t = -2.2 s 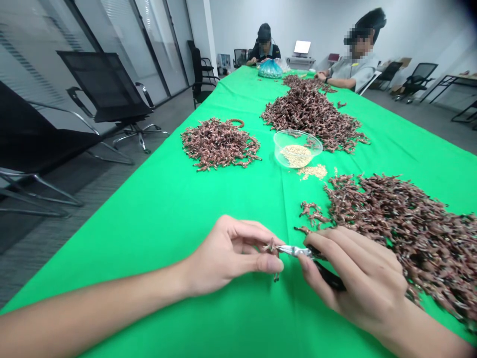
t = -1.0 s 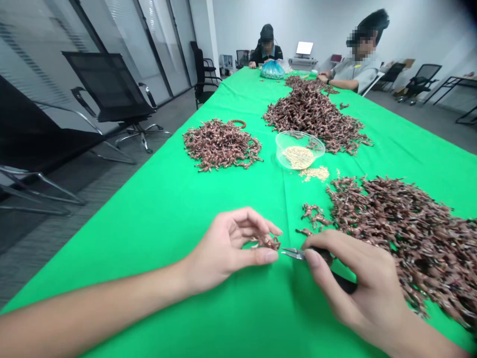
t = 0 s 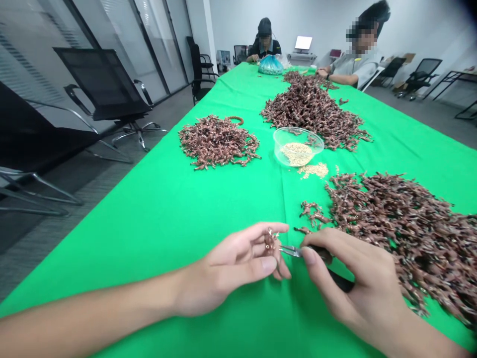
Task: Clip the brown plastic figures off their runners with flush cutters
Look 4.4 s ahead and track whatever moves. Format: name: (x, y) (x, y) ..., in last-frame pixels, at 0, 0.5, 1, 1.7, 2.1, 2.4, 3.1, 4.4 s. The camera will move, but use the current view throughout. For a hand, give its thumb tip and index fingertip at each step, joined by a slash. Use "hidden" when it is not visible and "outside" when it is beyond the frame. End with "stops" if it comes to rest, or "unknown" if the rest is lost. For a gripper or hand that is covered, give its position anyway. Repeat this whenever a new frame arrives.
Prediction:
black-handled flush cutters: (307, 254) (306, 257) (305, 258) (304, 265) (307, 255) (311, 263) (308, 273) (310, 269)
brown plastic deer figure: (271, 246) (272, 247) (273, 248) (274, 255) (270, 248) (272, 252) (273, 259) (275, 256)
left hand: (282, 261)/(293, 230) (282, 267)/(296, 232) (282, 269)/(298, 236) (284, 275)/(300, 236) (283, 264)/(291, 237) (284, 271)/(295, 243) (284, 283)/(302, 253) (285, 278)/(302, 246)
right hand: (307, 254)/(305, 254) (305, 255)/(301, 256) (305, 256)/(302, 257) (302, 255)/(315, 291) (309, 257)/(307, 248) (305, 267)/(313, 254) (307, 271)/(315, 266) (310, 270)/(314, 262)

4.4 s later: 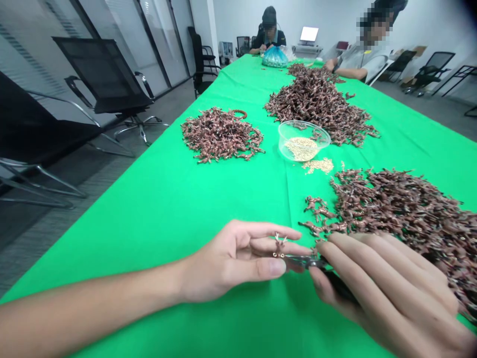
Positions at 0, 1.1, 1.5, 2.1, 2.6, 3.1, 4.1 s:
black-handled flush cutters: (315, 262) (313, 270) (312, 270) (311, 266) (311, 262) (312, 265) (303, 251)
brown plastic deer figure: (279, 249) (280, 253) (280, 255) (280, 253) (279, 249) (278, 250) (273, 241)
left hand: (291, 270)/(307, 238) (289, 277)/(309, 247) (291, 283)/(306, 245) (293, 272)/(307, 238) (291, 273)/(302, 240) (293, 273)/(303, 243) (287, 260)/(293, 230)
right hand: (315, 263)/(320, 255) (316, 275)/(317, 269) (315, 269)/(319, 265) unknown

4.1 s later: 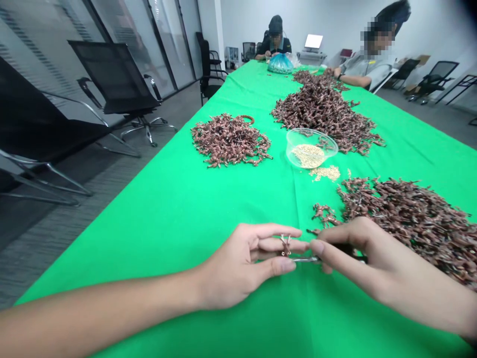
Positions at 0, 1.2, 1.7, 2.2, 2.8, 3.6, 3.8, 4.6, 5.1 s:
black-handled flush cutters: (317, 259) (320, 267) (318, 266) (322, 267) (319, 264) (318, 267) (321, 263) (320, 320) (343, 285)
brown plastic deer figure: (286, 248) (290, 256) (292, 258) (292, 257) (290, 256) (290, 256) (288, 252) hidden hidden
left hand: (302, 267)/(306, 237) (308, 279)/(311, 250) (307, 281)/(314, 248) (306, 278)/(316, 248) (307, 277)/(312, 248) (306, 278)/(310, 251) (307, 274)/(309, 247) (247, 129)/(243, 111) (231, 191)/(237, 183)
right hand: (319, 244)/(323, 251) (328, 272)/(326, 271) (325, 267)/(330, 272) (325, 258)/(322, 272) (321, 255)/(328, 282) (319, 263)/(321, 280) (321, 258)/(332, 283) (323, 336)/(303, 294) (358, 340)/(310, 267)

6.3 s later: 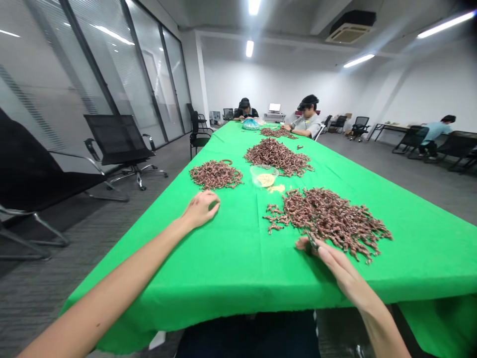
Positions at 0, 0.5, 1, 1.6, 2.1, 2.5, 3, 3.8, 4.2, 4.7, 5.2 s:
black-handled flush cutters: hidden (315, 246) (331, 252) (327, 253) (300, 210) (270, 194) (265, 210) (261, 209) (260, 217) stops
bunch of brown plastic figures: hidden hidden (295, 209) (274, 222) (259, 223) (252, 227) stops
left hand: (221, 206)/(220, 202) (243, 220)/(246, 203) (314, 229)/(315, 203) (285, 234)/(288, 210) (263, 232)/(267, 205) (236, 216)/(238, 203) (238, 211)/(245, 203) (245, 212)/(247, 211) (245, 219)/(246, 215) (245, 217)/(247, 214) (245, 225)/(247, 214)

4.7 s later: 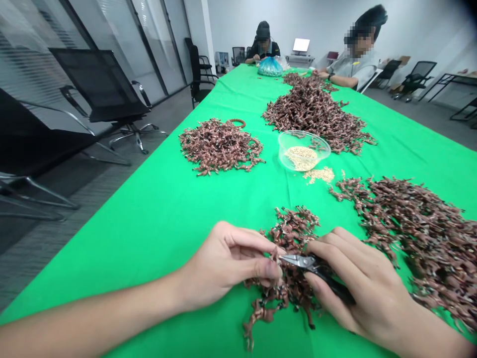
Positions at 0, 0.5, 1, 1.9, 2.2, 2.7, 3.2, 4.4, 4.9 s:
black-handled flush cutters: (312, 264) (314, 258) (315, 256) (320, 252) (323, 251) (315, 266) (318, 268) (312, 272) (316, 267)
brown plastic deer figure: (277, 263) (279, 260) (271, 246) (261, 248) (268, 251) (274, 258) (276, 264) (275, 271) (277, 266)
left hand: (286, 275)/(290, 263) (288, 305)/(283, 247) (283, 268)/(285, 241) (280, 258)/(283, 240) (283, 268)/(283, 247) (286, 275)/(291, 243) (288, 284)/(293, 240) (292, 298)/(291, 247) (290, 297)/(286, 249)
right hand: (309, 277)/(307, 257) (309, 271)/(308, 252) (313, 270)/(310, 250) (320, 262)/(315, 249) (323, 261)/(317, 251) (307, 273)/(316, 249) (310, 271)/(320, 255) (312, 278)/(309, 280) (312, 269)/(318, 256)

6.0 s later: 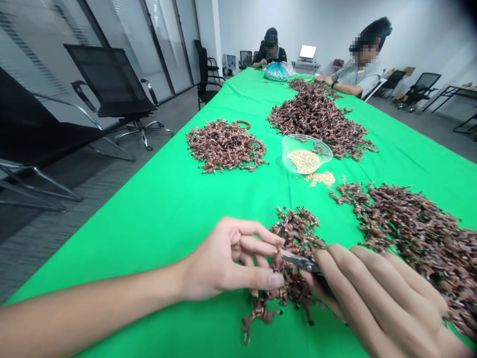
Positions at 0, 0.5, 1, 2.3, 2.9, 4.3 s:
right hand: (313, 274)/(316, 263) (313, 274)/(309, 266) (313, 267)/(309, 268) (314, 273)/(308, 276) (312, 271)/(315, 257) (313, 277)/(316, 266)

